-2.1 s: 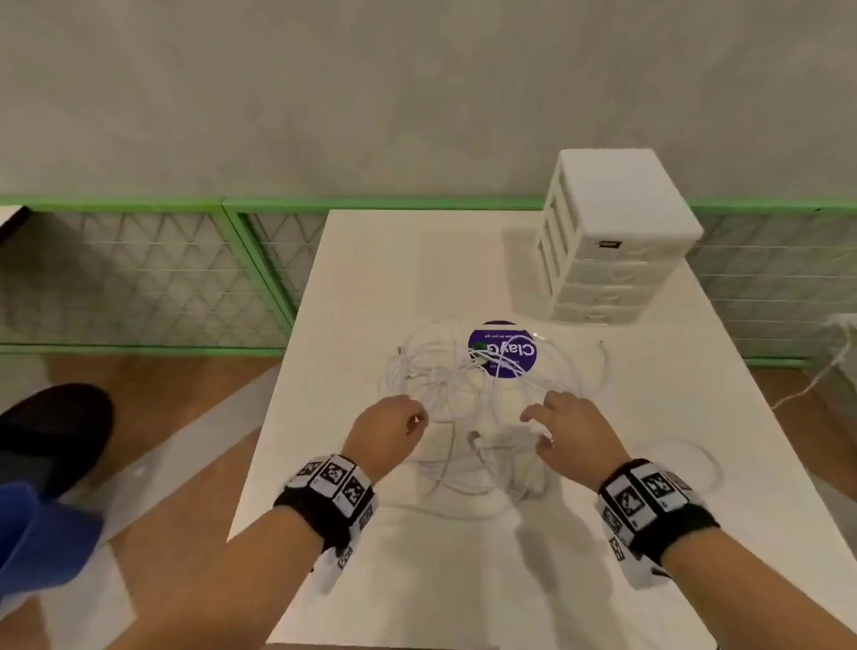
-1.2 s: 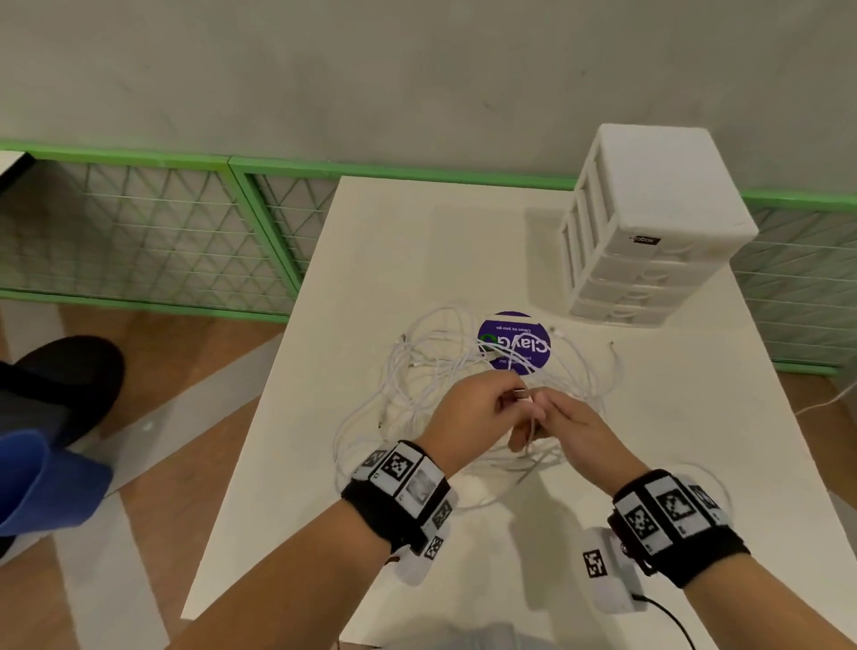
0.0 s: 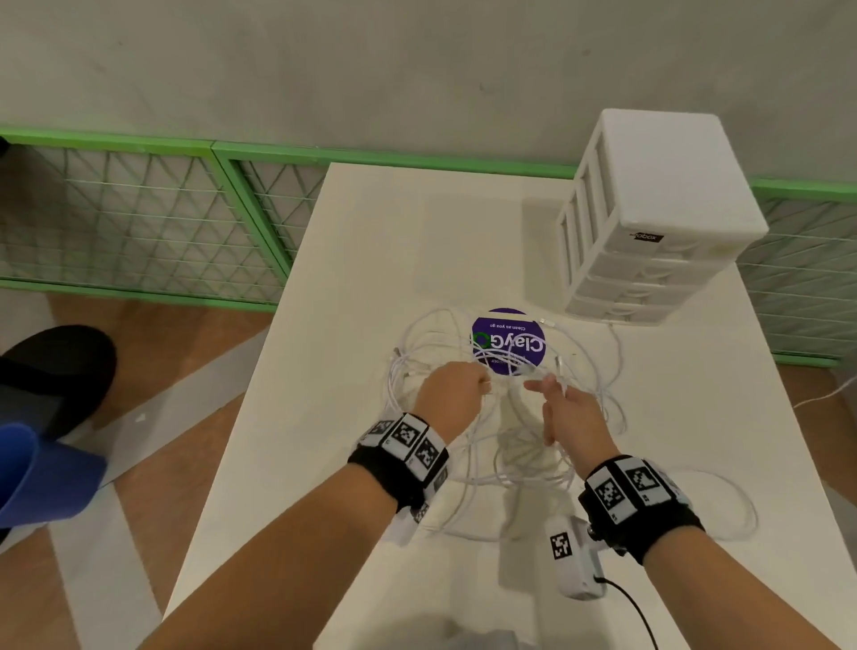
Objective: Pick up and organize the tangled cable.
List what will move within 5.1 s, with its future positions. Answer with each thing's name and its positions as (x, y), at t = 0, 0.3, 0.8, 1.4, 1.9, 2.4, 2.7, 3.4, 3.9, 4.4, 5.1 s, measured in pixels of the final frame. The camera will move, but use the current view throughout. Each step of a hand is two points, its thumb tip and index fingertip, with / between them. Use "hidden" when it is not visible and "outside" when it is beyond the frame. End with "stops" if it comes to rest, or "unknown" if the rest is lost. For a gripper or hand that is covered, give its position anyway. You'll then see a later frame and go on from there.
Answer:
tangled white cable bundle: (502, 415) (483, 420) (458, 412) (490, 448) (492, 482) (546, 460) (553, 466) (554, 461) (579, 509) (615, 436) (549, 449)
left hand: (479, 378)/(479, 386) (476, 378)/(471, 384) (392, 354)/(390, 367) (512, 334)/(497, 335) (568, 335)/(538, 333) (575, 294)/(576, 276) (623, 318)/(555, 349) (563, 201)/(501, 261) (690, 274)/(603, 299) (597, 150)/(531, 209) (672, 260)/(616, 302)
right hand: (545, 373)/(522, 385) (540, 359)/(521, 380) (523, 357)/(506, 362) (519, 327)/(512, 358) (539, 363)/(541, 390) (588, 339)/(568, 354) (573, 353)/(582, 349) (610, 396)/(600, 342) (530, 375)/(514, 340) (540, 456)/(541, 438) (558, 350)/(532, 349)

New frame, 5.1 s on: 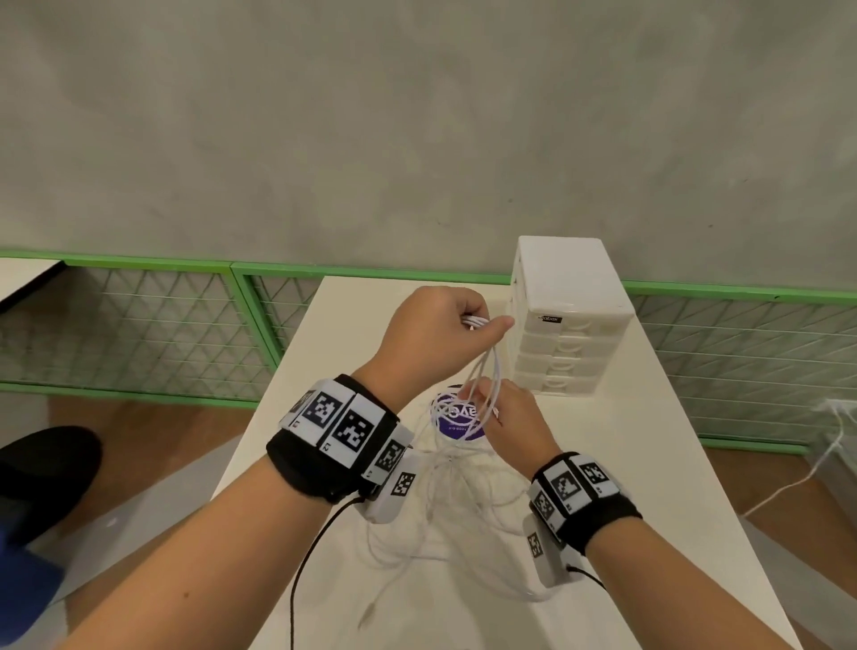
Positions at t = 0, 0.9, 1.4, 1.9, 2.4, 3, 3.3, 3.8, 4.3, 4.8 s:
tangled white cable bundle: (462, 462) (467, 462) (474, 465) (470, 453) (475, 476) (460, 506) (458, 483) (456, 433) (459, 450) (462, 437)
left hand: (508, 314)/(476, 340) (449, 294)/(416, 330) (434, 265)/(403, 305) (472, 313)/(435, 340) (506, 322)/(472, 375) (413, 266)/(436, 276) (461, 394)/(424, 411) (436, 337)/(389, 344) (409, 303)/(376, 333) (464, 349)/(430, 359)
right hand: (476, 395)/(459, 397) (502, 365)/(498, 379) (535, 369)/(543, 386) (494, 351)/(477, 358) (475, 371)/(474, 385) (424, 439)/(435, 441) (448, 416)/(456, 419) (504, 416)/(503, 424) (521, 440)/(548, 410) (479, 359)/(467, 363)

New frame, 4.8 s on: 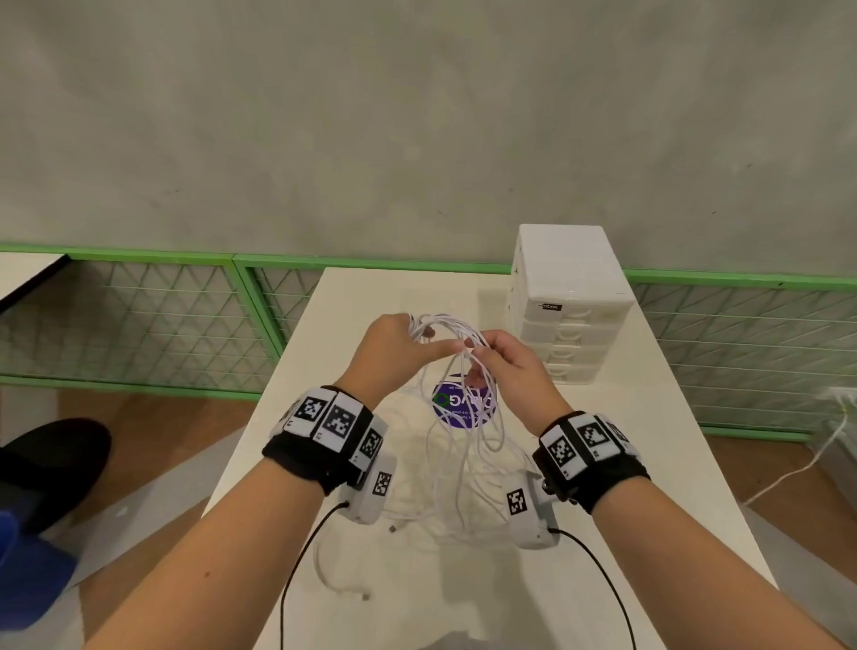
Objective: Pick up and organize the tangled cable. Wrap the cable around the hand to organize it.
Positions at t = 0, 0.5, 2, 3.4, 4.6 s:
tangled white cable bundle: (462, 422) (468, 428) (463, 434) (446, 429) (437, 411)
left hand: (463, 335)/(430, 345) (452, 349)/(429, 356) (403, 352)/(401, 372) (399, 341)/(396, 357) (410, 332)/(409, 356)
right hand: (478, 345)/(467, 349) (476, 354)/(478, 341) (541, 373)/(539, 374) (530, 374)/(534, 376) (458, 393)/(442, 401)

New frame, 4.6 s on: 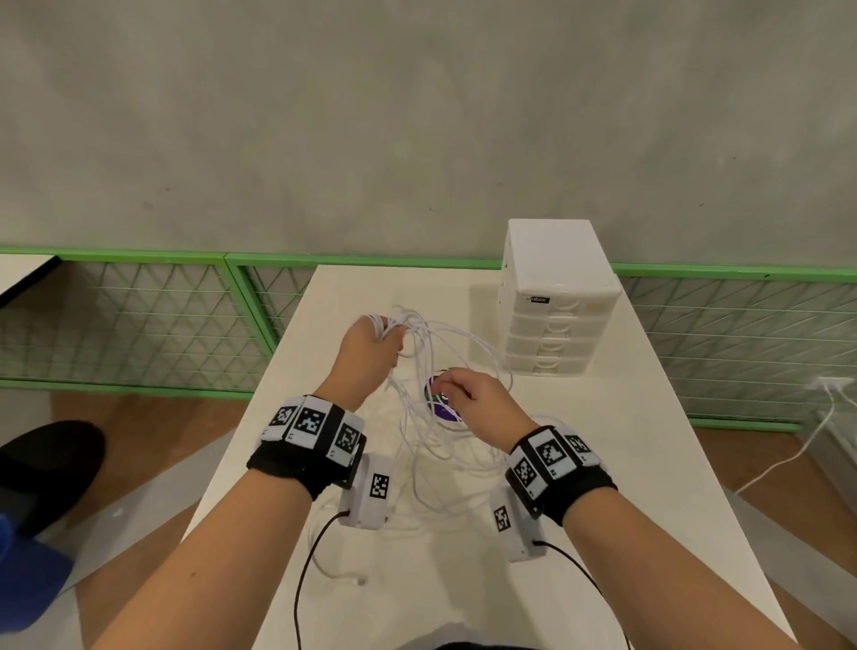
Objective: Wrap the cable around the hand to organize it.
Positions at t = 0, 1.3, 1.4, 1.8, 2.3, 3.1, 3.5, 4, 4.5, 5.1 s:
tangled white cable bundle: (426, 402) (368, 343) (367, 342) (410, 362) (398, 355) (409, 356) (413, 394) (419, 392) (423, 366) (423, 370)
left hand: (398, 325)/(398, 349) (339, 277)/(338, 296) (335, 278)/(334, 298) (390, 307)/(384, 330) (372, 296)/(375, 315) (384, 295)/(383, 317) (399, 329)/(397, 349) (404, 329)/(396, 352) (422, 316)/(404, 332) (412, 324)/(399, 348)
right hand: (447, 384)/(431, 392) (548, 424)/(539, 426) (569, 451)/(566, 456) (472, 379)/(452, 383) (482, 390)/(473, 400) (467, 384)/(471, 403) (460, 403)/(451, 410) (485, 382)/(456, 375) (448, 406)/(417, 395) (430, 403)/(414, 385)

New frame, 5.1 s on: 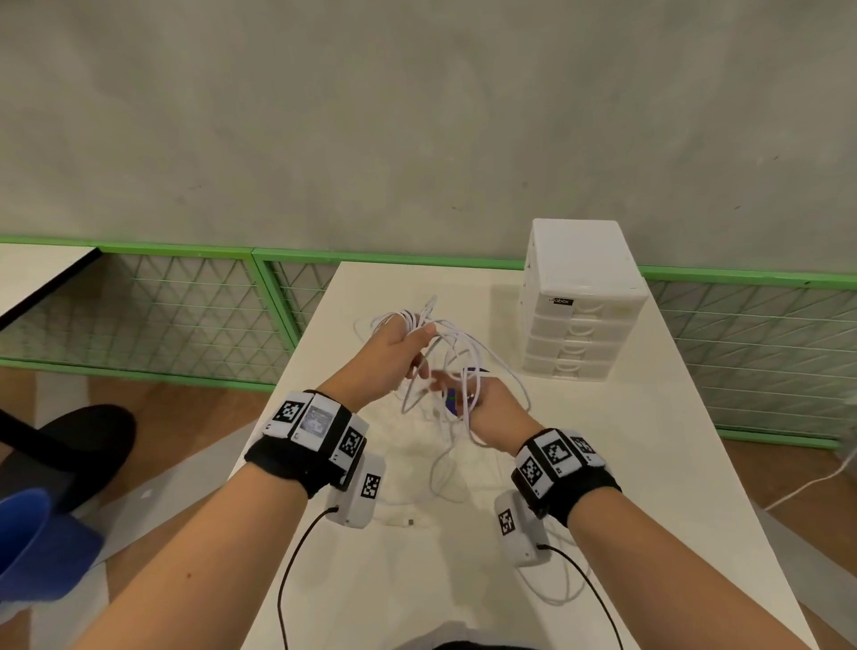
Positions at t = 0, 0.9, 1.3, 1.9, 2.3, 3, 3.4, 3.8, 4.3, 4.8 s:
tangled white cable bundle: (442, 369) (437, 387) (438, 397) (442, 393) (439, 393) (435, 402) (438, 401) (450, 404) (447, 418) (458, 423)
left hand: (432, 323)/(418, 345) (418, 323)/(410, 344) (453, 347)/(416, 358) (437, 339)/(435, 360) (443, 340)/(442, 365) (436, 340)/(432, 370) (430, 334)/(407, 348) (447, 339)/(430, 362) (448, 352)/(432, 372) (456, 385)/(440, 393)
right hand: (448, 402)/(433, 383) (482, 369)/(457, 357) (466, 356)/(456, 370) (486, 350)/(512, 349) (458, 373)/(464, 358) (477, 363)/(478, 370) (478, 372)/(466, 361) (468, 381)/(459, 367) (490, 362)/(485, 363) (501, 354)/(501, 353)

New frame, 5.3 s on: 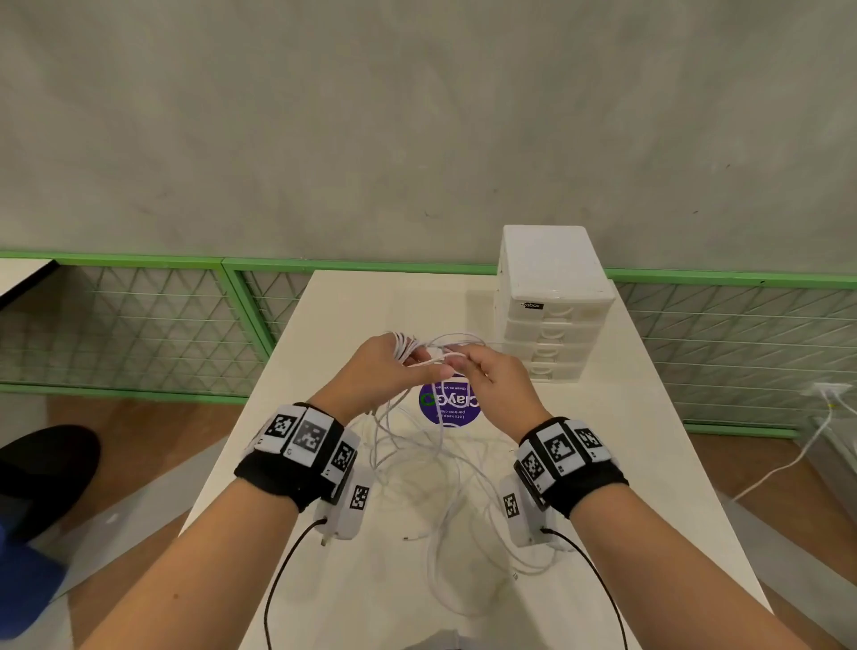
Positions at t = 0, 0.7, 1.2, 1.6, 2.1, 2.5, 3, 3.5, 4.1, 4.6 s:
tangled white cable bundle: (426, 422) (431, 418) (430, 409) (422, 389) (432, 388) (418, 388) (405, 386) (424, 398) (402, 385) (414, 401)
left hand: (451, 368)/(425, 369) (454, 360)/(427, 365) (453, 335)/(437, 358) (429, 320)/(407, 347) (423, 333)/(410, 348) (416, 328)/(395, 350) (374, 345)/(373, 353) (414, 357)/(399, 364) (377, 360)/(372, 376) (416, 367)/(412, 382)
right hand: (453, 356)/(441, 360) (475, 345)/(474, 343) (470, 338)/(466, 352) (468, 339)/(460, 345) (456, 359)/(474, 338) (422, 358)/(417, 341) (535, 304)/(520, 316) (434, 352)/(425, 354) (560, 345)/(546, 337) (430, 399)/(431, 363)

